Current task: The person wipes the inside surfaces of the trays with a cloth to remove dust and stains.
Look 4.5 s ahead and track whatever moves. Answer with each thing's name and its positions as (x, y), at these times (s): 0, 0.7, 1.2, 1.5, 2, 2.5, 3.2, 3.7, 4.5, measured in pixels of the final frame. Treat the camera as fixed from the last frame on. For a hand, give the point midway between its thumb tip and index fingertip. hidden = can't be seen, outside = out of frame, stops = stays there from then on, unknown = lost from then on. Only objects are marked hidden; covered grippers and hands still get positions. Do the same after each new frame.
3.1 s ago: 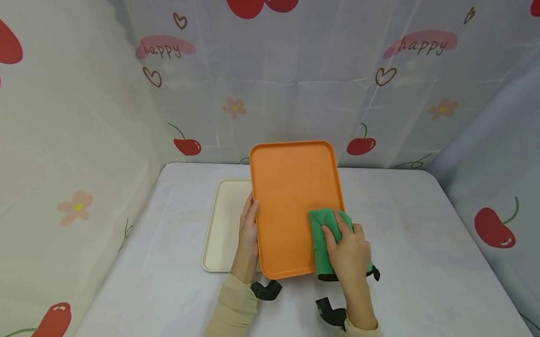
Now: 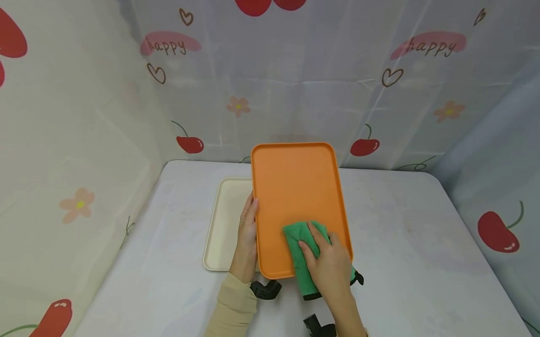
green cloth with black trim: (315, 256) (339, 254) (337, 255) (330, 259) (302, 266) (289, 273) (288, 278) (297, 277) (338, 270)
right hand: (306, 233) (334, 230) (334, 232) (324, 235) (293, 242) (275, 249) (270, 258) (281, 256) (326, 249)

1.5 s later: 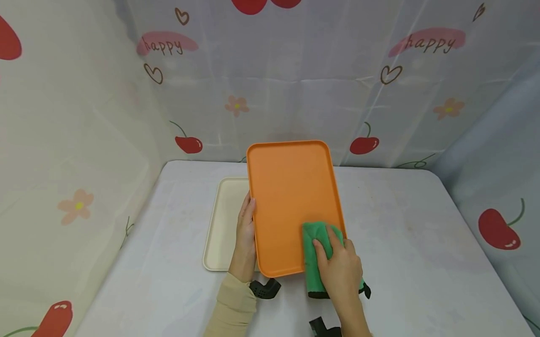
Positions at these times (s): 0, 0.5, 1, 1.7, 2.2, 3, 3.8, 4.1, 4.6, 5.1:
orange rectangular tray: (295, 206) (296, 206) (299, 207) (299, 208) (296, 206) (297, 207) (298, 209) (298, 208) (318, 217) (331, 222)
green cloth with black trim: (329, 258) (301, 266) (288, 273) (287, 278) (296, 277) (337, 269) (365, 264) (397, 263) (400, 258) (390, 260)
left hand: (256, 190) (257, 191) (258, 191) (258, 191) (257, 191) (257, 191) (258, 192) (256, 193) (281, 198) (299, 202)
right hand: (323, 234) (292, 242) (274, 249) (269, 258) (280, 255) (325, 249) (355, 241) (392, 238) (403, 234) (394, 235)

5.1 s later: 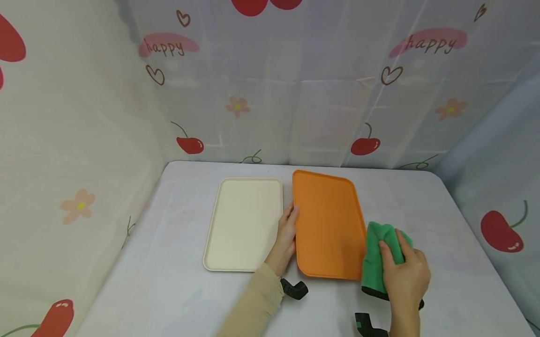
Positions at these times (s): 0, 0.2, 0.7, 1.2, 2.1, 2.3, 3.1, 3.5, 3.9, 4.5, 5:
green cloth with black trim: (390, 261) (390, 262) (387, 263) (385, 264) (381, 263) (381, 263) (376, 264) (374, 264) stops
left hand: (299, 203) (303, 206) (301, 211) (299, 209) (210, 194) (195, 200) (210, 212) (216, 217) (214, 215) (221, 205) (220, 201)
right hand: (394, 236) (394, 237) (392, 238) (390, 238) (385, 237) (385, 237) (380, 239) (378, 239) stops

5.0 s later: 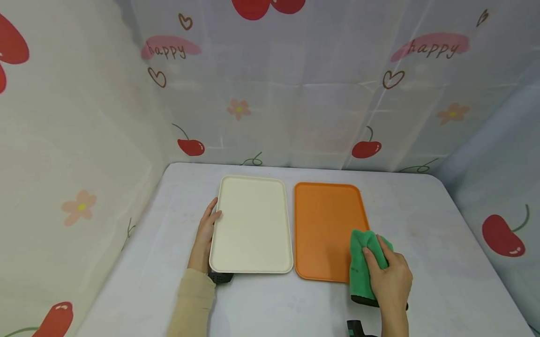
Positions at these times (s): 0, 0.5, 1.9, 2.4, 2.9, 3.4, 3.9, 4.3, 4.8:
cream rectangular tray: (253, 223) (253, 223) (274, 209) (285, 217) (284, 216) (284, 215) (288, 215) stops
green cloth with black trim: (373, 268) (372, 268) (373, 239) (345, 199) (332, 185) (325, 182) (308, 179) (282, 178) (272, 182)
left hand: (221, 204) (222, 202) (230, 187) (241, 195) (242, 192) (244, 193) (246, 193) stops
right hand: (376, 243) (374, 243) (375, 213) (345, 173) (330, 159) (322, 156) (304, 154) (276, 154) (263, 160)

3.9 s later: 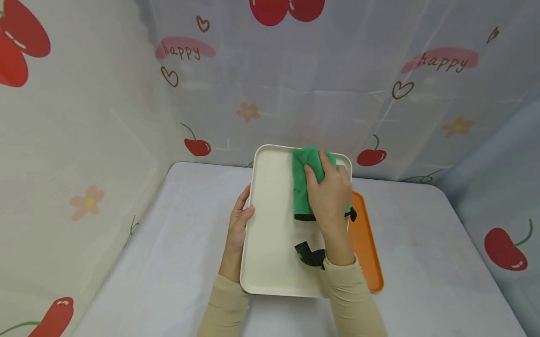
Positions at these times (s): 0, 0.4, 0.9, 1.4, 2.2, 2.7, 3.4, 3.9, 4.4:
green cloth with black trim: (318, 183) (293, 182) (283, 185) (298, 188) (325, 190) (324, 191) (295, 195) (275, 203) (278, 203)
right hand: (315, 158) (287, 157) (275, 162) (291, 164) (326, 166) (326, 166) (293, 170) (266, 180) (268, 181)

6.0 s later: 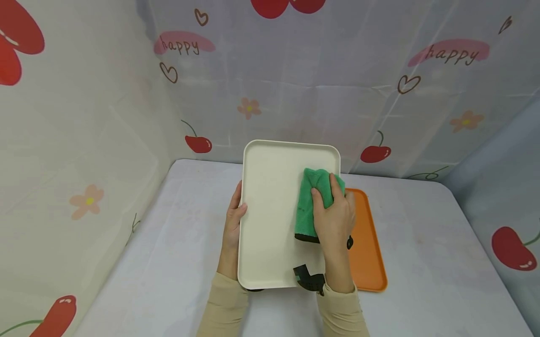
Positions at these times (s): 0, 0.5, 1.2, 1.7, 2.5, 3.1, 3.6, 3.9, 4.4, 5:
cream rectangular tray: (290, 213) (294, 214) (300, 216) (300, 217) (292, 214) (293, 214) (294, 215) (295, 216) (299, 216) (301, 217)
green cloth with black trim: (322, 206) (311, 206) (283, 211) (283, 212) (315, 209) (327, 210) (324, 211) (308, 213) (284, 215) (282, 218)
left hand: (247, 191) (251, 192) (257, 194) (257, 194) (249, 191) (250, 191) (252, 191) (253, 191) (256, 192) (258, 194)
right hand: (325, 181) (312, 181) (276, 186) (274, 187) (313, 184) (327, 185) (324, 186) (306, 188) (276, 191) (274, 194)

